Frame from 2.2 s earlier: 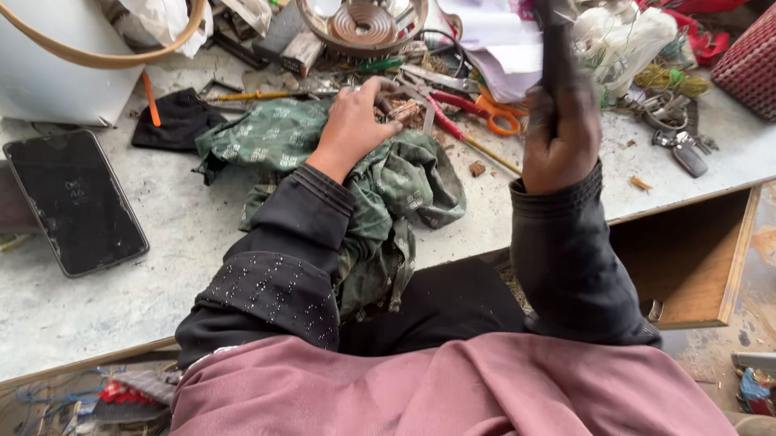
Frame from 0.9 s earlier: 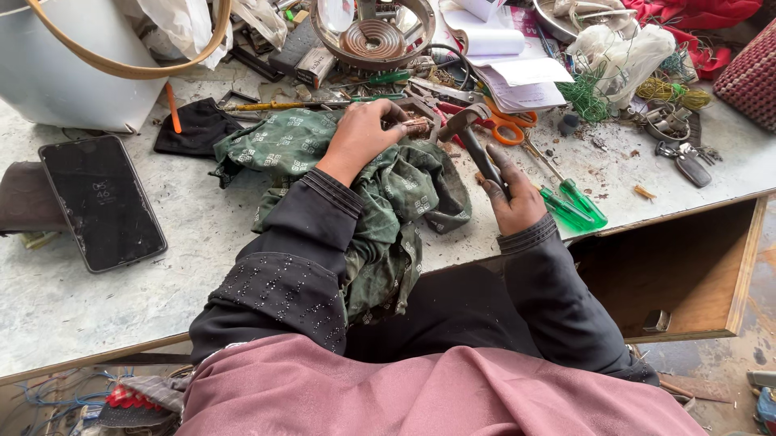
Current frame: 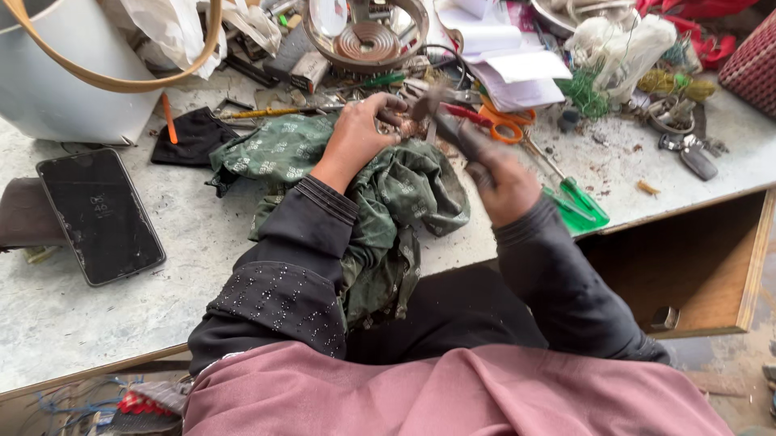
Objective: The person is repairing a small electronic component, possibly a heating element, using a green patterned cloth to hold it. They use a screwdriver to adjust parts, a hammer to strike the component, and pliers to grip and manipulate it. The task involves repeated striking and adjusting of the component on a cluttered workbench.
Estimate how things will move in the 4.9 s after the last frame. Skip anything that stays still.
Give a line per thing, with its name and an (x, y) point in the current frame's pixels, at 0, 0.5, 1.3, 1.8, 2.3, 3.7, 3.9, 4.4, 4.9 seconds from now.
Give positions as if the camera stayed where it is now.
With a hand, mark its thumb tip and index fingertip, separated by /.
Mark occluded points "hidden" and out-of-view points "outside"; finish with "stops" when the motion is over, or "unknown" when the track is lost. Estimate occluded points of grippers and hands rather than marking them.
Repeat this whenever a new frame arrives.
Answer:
hammer with black handle: (458, 137) (467, 147) (491, 155) (491, 159) (491, 156) (455, 128) (499, 122) (574, 168) (592, 168)
small copper and metal component: (399, 125) (400, 123) (408, 125) (404, 105) (401, 117) (405, 126) (406, 122) (402, 113) (389, 95)
left hand: (400, 133)/(400, 105) (407, 136)/(402, 112) (425, 132)/(422, 103) (414, 112)/(417, 85) (395, 129)/(388, 110) (407, 134)/(391, 124) (403, 136)/(389, 120) (398, 119)/(388, 103) (387, 101)/(382, 72)
right hand: (474, 165)/(470, 132) (470, 178)/(477, 142) (494, 184)/(497, 151) (494, 186)/(495, 153) (490, 188)/(496, 151) (459, 159)/(454, 115) (504, 157)/(506, 114) (579, 183)/(578, 157) (526, 193)/(527, 169)

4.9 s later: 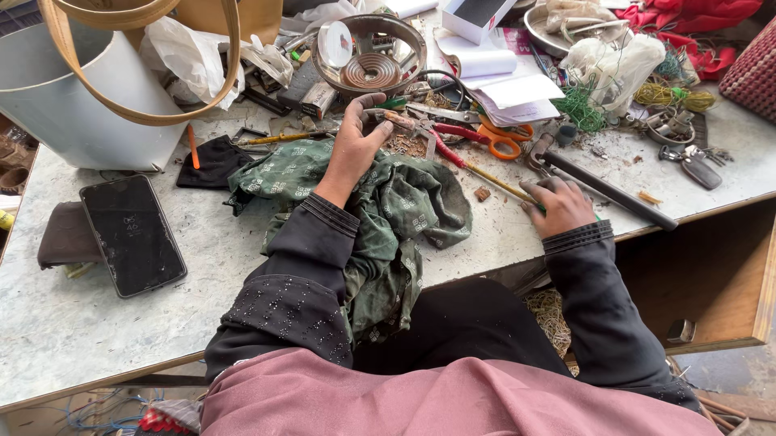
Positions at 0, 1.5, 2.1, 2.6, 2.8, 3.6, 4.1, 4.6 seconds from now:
small copper and metal component: (390, 117) (384, 119) (372, 115) (365, 116) (365, 115) (368, 112) (377, 113) (385, 137)
long screwdriver with yellow shaft and green handle: (515, 193) (515, 193) (515, 193) (515, 193) (515, 193) (517, 184) (517, 179) (538, 213)
left hand: (389, 123)/(383, 97) (383, 120)/(385, 104) (370, 111)/(372, 101) (363, 112)/(361, 100) (366, 115)/(362, 100) (370, 114)/(365, 97) (382, 122)/(377, 102) (392, 141)/(386, 129)
right hand: (523, 205)/(524, 182) (397, 128)/(395, 120) (439, 110)/(439, 99) (440, 133)/(436, 119) (441, 135)/(436, 120) (444, 122)/(443, 106) (531, 218)/(535, 193) (571, 236)/(564, 213)

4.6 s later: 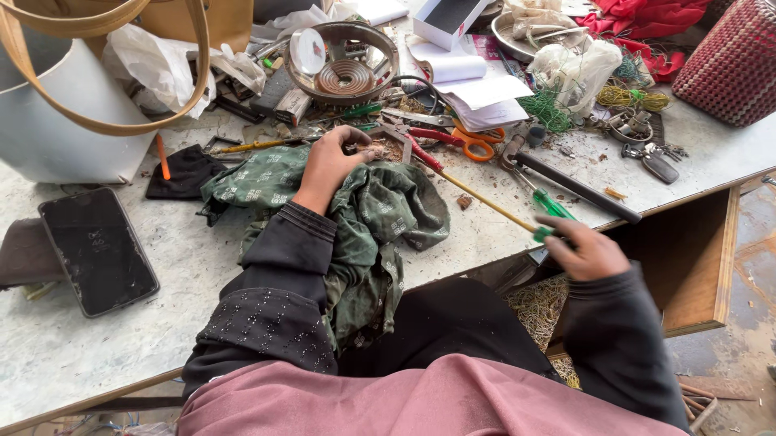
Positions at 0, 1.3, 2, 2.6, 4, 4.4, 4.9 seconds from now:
long screwdriver with yellow shaft and green handle: (515, 219) (496, 220) (502, 212) (499, 221) (512, 223) (508, 221) (502, 207)
left hand: (373, 152)/(366, 141) (372, 163)/(367, 149) (373, 159)/(381, 145) (384, 162)/(394, 137) (377, 162)/(375, 142) stops
right hand: (549, 239)/(541, 217) (544, 261)/(530, 232) (549, 250)/(537, 218) (536, 256)/(526, 225) (548, 257)/(543, 227) (545, 256)/(541, 227) (546, 242)/(534, 213)

